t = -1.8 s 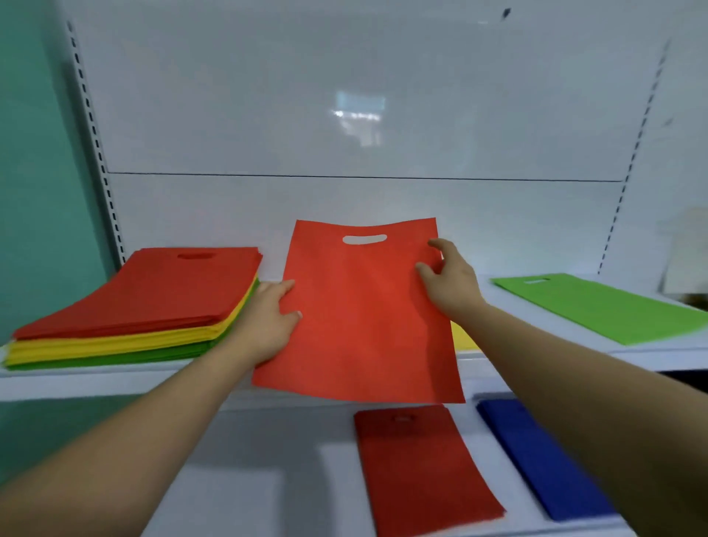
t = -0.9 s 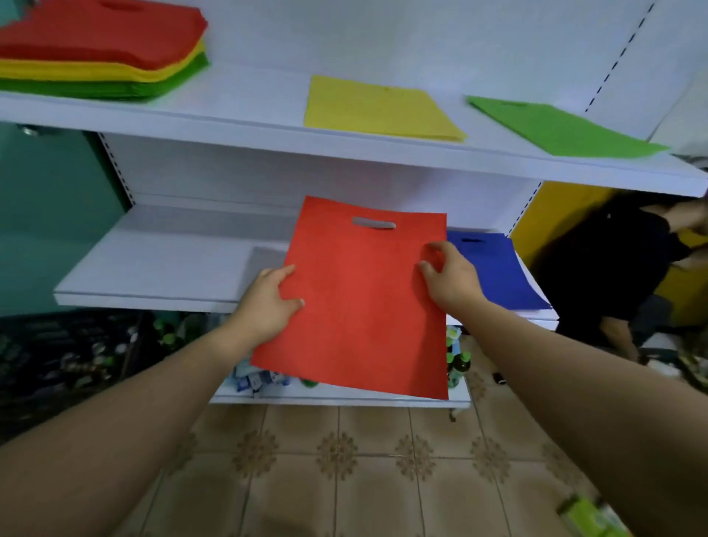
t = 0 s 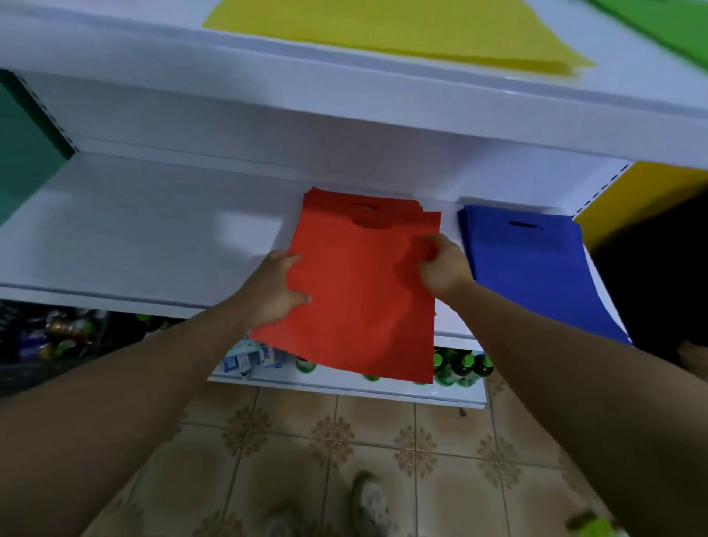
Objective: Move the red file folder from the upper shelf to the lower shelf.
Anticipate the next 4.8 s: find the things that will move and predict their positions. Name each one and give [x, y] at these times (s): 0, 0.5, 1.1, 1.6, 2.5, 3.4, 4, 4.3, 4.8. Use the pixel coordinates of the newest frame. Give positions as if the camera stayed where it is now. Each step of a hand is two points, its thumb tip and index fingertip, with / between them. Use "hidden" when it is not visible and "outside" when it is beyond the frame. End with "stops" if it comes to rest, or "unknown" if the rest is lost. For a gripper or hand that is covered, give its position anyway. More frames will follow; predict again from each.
red bag with cut-out handle: [356, 290] [360, 264] [364, 257] [359, 248] stops
left hand: [310, 299]/[298, 253] [340, 302]/[312, 251] [337, 317]/[322, 273] [324, 306]/[308, 260] outside outside outside outside outside
right hand: [428, 260]/[421, 236] [399, 249]/[411, 233] [402, 265]/[409, 246] [406, 254]/[421, 234] outside outside outside outside outside

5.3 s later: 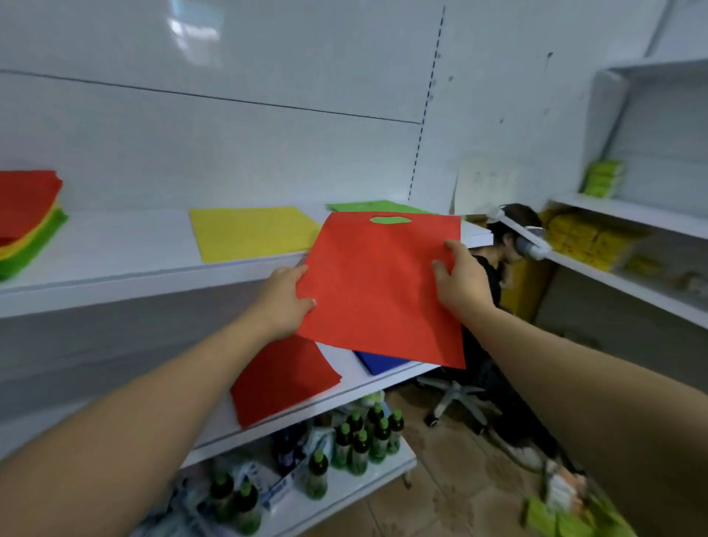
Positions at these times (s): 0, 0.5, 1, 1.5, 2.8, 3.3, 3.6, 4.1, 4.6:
red bag with cut-out handle: [383, 286] [417, 365] [295, 361] [278, 369] [273, 365] stops
red bag with cut-out handle: [20, 204] [20, 204] [20, 204] [20, 204] [20, 204] [20, 204] [20, 204] [20, 204] outside
left hand: [314, 300]/[303, 265] [355, 387]/[340, 352] [233, 391]/[228, 367] [238, 389]/[221, 372] [258, 408]/[237, 376] [114, 403]/[85, 344] outside outside outside
right hand: [436, 259]/[447, 240] [465, 341]/[473, 323] [331, 332]/[336, 317] [310, 341]/[306, 330] [310, 342]/[315, 326] [203, 294]/[218, 259] [89, 259]/[111, 221] outside/[17, 178] [14, 215]/[51, 197]

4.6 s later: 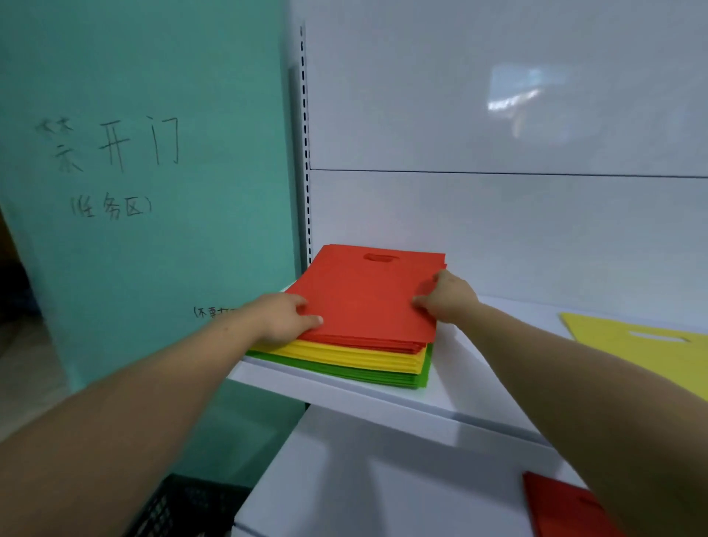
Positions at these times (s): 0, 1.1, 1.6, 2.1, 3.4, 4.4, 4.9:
red bag with cut-out handle: [367, 295] [537, 306] outside outside outside outside outside
left hand: [322, 317]/[306, 298] [414, 317]/[415, 286] outside outside outside outside outside
right hand: [413, 299]/[437, 282] [648, 277]/[669, 241] unknown

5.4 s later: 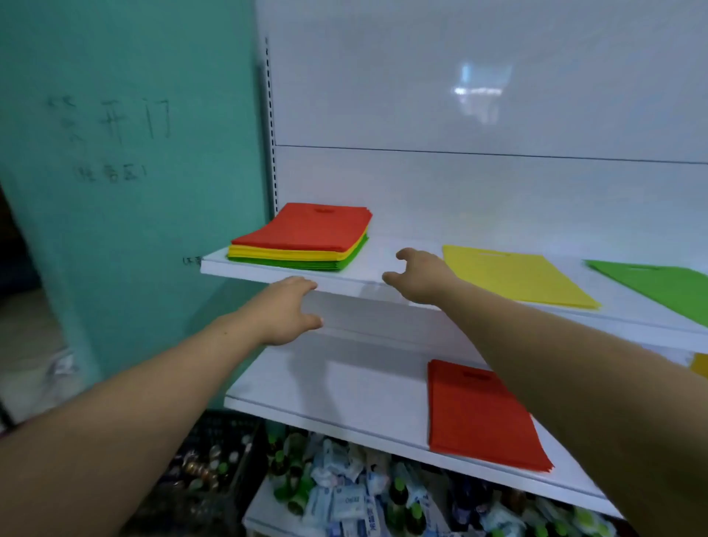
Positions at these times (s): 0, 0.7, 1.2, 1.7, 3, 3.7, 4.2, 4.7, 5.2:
red bag with cut-out handle: [310, 227] [310, 227] [307, 224] [317, 217] [691, 370] [616, 492] [469, 419] [463, 421] [463, 422]
left hand: [323, 319]/[314, 279] [279, 237]/[266, 223] [284, 238]/[274, 231] [294, 241]/[286, 229] [577, 350]/[577, 316] [532, 469]/[525, 437] [421, 407]/[416, 388] [456, 430]/[435, 402] [461, 447]/[443, 411]
right hand: [386, 271]/[401, 251] [336, 228]/[350, 220] [336, 232]/[360, 227] [360, 209]/[362, 193] outside outside [516, 404]/[523, 393] [508, 403]/[509, 392] [509, 414]/[518, 406]

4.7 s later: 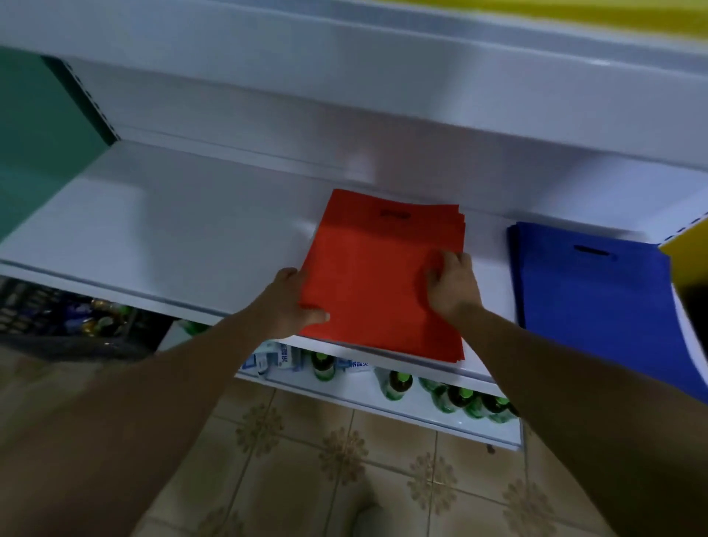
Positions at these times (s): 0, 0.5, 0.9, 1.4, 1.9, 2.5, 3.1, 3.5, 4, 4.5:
red bag with cut-out handle: [382, 275] [385, 273] [402, 249] [402, 249] [402, 249] [402, 249] [402, 249] [402, 249] [402, 249] hidden
red bag with cut-out handle: outside outside outside outside outside outside outside outside outside [275, 293]
left hand: [333, 316]/[317, 268] [336, 339]/[327, 281] [241, 345]/[232, 269] outside outside outside outside outside outside outside
right hand: [432, 268]/[441, 249] [430, 283]/[449, 268] [395, 267]/[430, 243] outside outside outside outside unknown

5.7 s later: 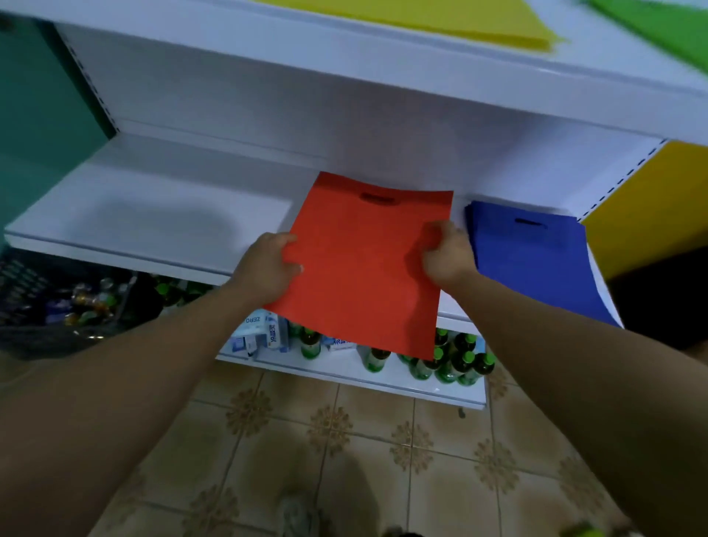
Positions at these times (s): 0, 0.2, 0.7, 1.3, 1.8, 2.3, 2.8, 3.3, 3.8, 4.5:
red bag with cut-out handle: [365, 264] [365, 256] [368, 248] [363, 225] stops
left hand: [300, 266]/[294, 235] [311, 256]/[304, 232] [328, 301]/[323, 252] [297, 267]/[275, 223] outside outside outside outside outside outside
right hand: [427, 247]/[430, 222] [421, 239]/[422, 215] [399, 234]/[418, 213] [360, 220]/[377, 199] outside outside outside outside outside outside

